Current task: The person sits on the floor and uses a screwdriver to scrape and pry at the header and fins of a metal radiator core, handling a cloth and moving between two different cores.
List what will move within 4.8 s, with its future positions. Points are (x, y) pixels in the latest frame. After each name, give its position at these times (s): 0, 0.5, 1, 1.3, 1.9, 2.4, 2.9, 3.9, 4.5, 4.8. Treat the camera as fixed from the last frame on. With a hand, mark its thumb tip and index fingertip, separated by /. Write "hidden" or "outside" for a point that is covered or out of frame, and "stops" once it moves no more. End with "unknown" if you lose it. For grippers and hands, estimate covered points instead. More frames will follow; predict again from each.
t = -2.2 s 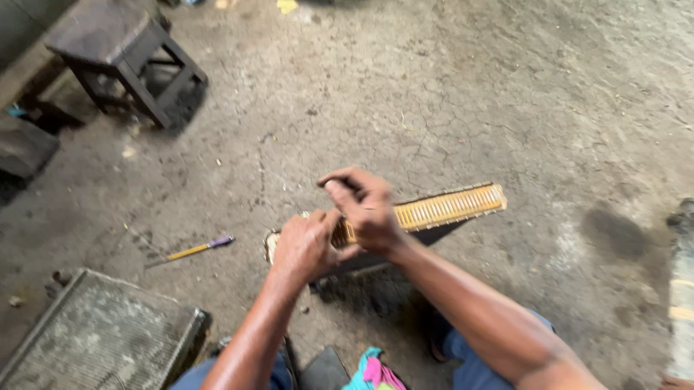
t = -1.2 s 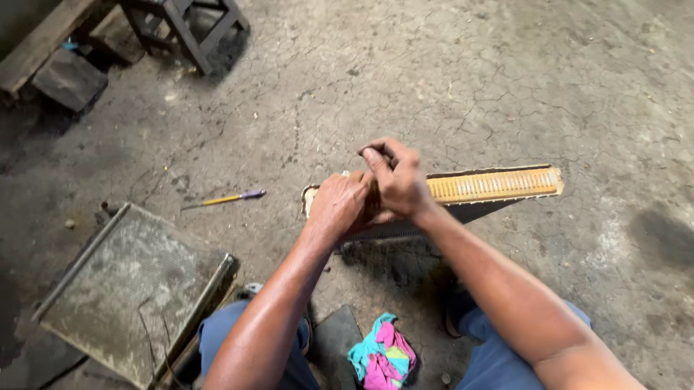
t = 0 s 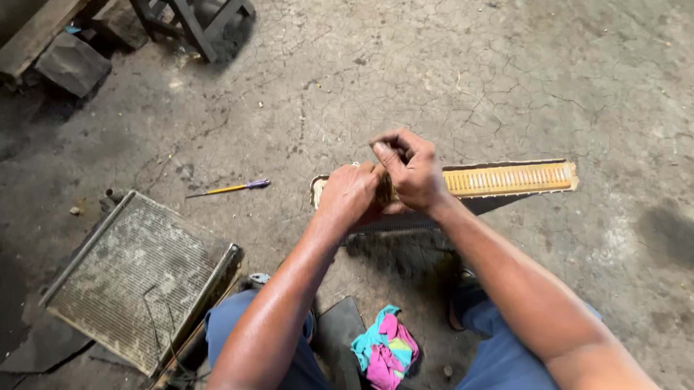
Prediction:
long thin metal rod tool with handle: hidden (409, 171) (428, 170) hidden hidden hidden hidden (420, 166) hidden hidden
left hand: (391, 184)/(378, 168) (404, 198)/(376, 172) (411, 206)/(377, 174) (407, 203)/(376, 172) (402, 195)/(379, 171) (401, 198)/(376, 169) (409, 203)/(377, 173) (410, 201)/(377, 170) (408, 200)/(379, 170) (411, 205)/(379, 171)
right hand: (379, 139)/(375, 137) (406, 110)/(400, 112) (422, 102)/(418, 107) (386, 138)/(382, 138) (385, 139)/(383, 139) (378, 137)/(375, 140) (407, 119)/(404, 121) (410, 99)/(409, 104) (399, 116)/(394, 119) (411, 120)/(407, 121)

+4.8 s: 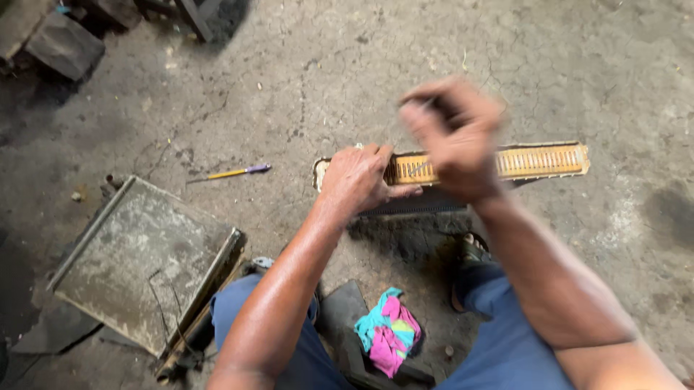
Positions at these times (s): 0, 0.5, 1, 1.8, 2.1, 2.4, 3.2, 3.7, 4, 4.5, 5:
long thin metal rod tool with handle: hidden hidden hidden hidden (556, 159) (544, 162) (530, 160) (528, 161) (489, 165) (441, 166) (412, 166)
left hand: (416, 195)/(382, 161) (407, 186)/(380, 156) (381, 168)/(379, 159) (420, 197)/(383, 163) (419, 196)/(383, 163) (419, 194)/(382, 163) (420, 196)/(382, 163) (420, 196)/(382, 163) (421, 195)/(383, 162) (421, 199)/(384, 167) (415, 198)/(382, 165)
right hand: (416, 108)/(412, 109) (401, 128)/(397, 125) (386, 137)/(383, 132) (612, 87)/(581, 103) outside outside (681, 133)/outside outside (664, 110)/(608, 109) (463, 49)/(447, 72) (415, 98)/(407, 111)

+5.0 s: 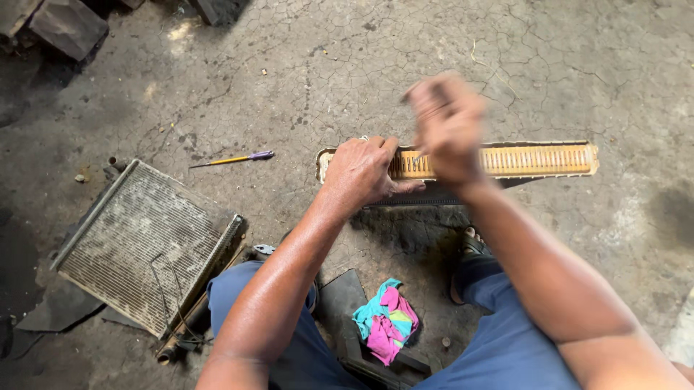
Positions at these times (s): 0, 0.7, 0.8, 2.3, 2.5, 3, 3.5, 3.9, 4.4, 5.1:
long thin metal rod tool with handle: (415, 157) (436, 148) (442, 144) hidden (440, 147) (438, 147) (436, 147) (435, 148) hidden hidden
left hand: (418, 190)/(386, 157) (425, 188)/(387, 158) (425, 189)/(388, 158) (412, 183)/(386, 153) (423, 190)/(387, 158) (403, 165)/(388, 148) (413, 182)/(385, 151) (420, 189)/(387, 158) (404, 173)/(387, 150) (395, 165)/(386, 151)
right hand: (420, 88)/(412, 101) (494, 45)/(474, 64) (493, 55)/(471, 76) (409, 101)/(400, 111) (492, 65)/(466, 80) (402, 108)/(397, 119) (396, 101)/(391, 111) (464, 73)/(449, 83) (398, 110)/(393, 120) (400, 110)/(396, 120)

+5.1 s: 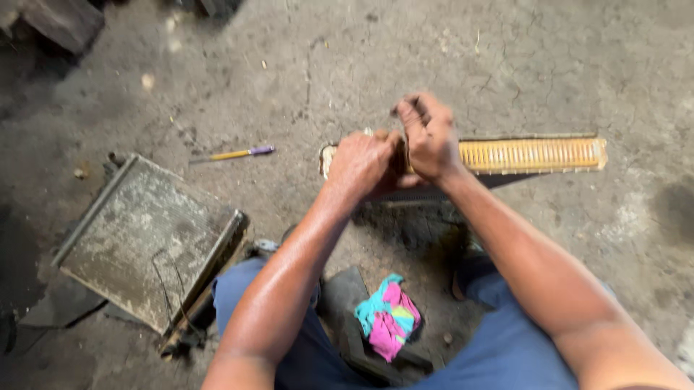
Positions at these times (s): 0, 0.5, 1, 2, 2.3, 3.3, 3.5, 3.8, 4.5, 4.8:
radiator core with yellow header: (462, 167) (457, 162) (464, 162) (461, 164) (463, 161) (466, 152) (462, 160) (462, 162) (461, 165) (467, 161)
left hand: (398, 157)/(389, 142) (428, 182)/(391, 148) (416, 170)/(390, 139) (426, 183)/(390, 148) (399, 153)/(390, 137) (413, 169)/(390, 139) (428, 179)/(393, 145) (425, 182)/(391, 148) (431, 182)/(393, 149) (418, 179)/(394, 139)
right hand: (405, 99)/(400, 110) (524, 33)/(495, 60) (410, 70)/(403, 86) (508, 51)/(488, 64) (414, 86)/(407, 99) (407, 91)/(401, 100) (495, 64)/(478, 56) (458, 70)/(444, 73) (514, 41)/(492, 71) (407, 101)/(402, 110)

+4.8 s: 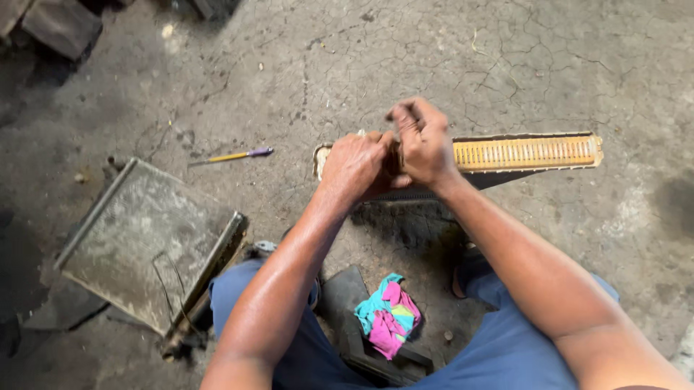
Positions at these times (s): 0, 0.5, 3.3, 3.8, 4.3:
long thin metal rod tool with handle: (432, 146) (430, 142) hidden (525, 151) (529, 150)
right hand: (395, 108)/(391, 117) (472, 63)/(452, 73) unknown

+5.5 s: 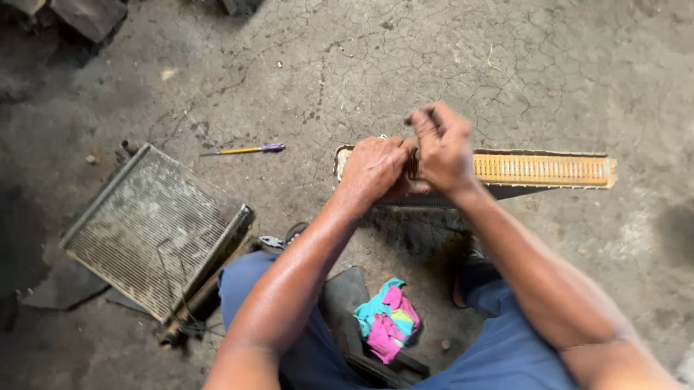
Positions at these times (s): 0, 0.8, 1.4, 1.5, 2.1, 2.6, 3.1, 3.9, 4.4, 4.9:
left hand: (424, 180)/(405, 155) (406, 161)/(403, 150) (408, 158)/(402, 148) (409, 163)/(399, 150) (412, 171)/(401, 150) (437, 194)/(403, 161) (417, 175)/(400, 150) (430, 186)/(401, 156) (438, 190)/(402, 158) (437, 188)/(402, 155)
right hand: (411, 101)/(406, 113) (419, 109)/(413, 118) (412, 111)/(408, 121) (409, 115)/(405, 125) (410, 113)/(408, 120) (512, 70)/(488, 84) (415, 103)/(409, 114) (524, 92)/(481, 81) unknown

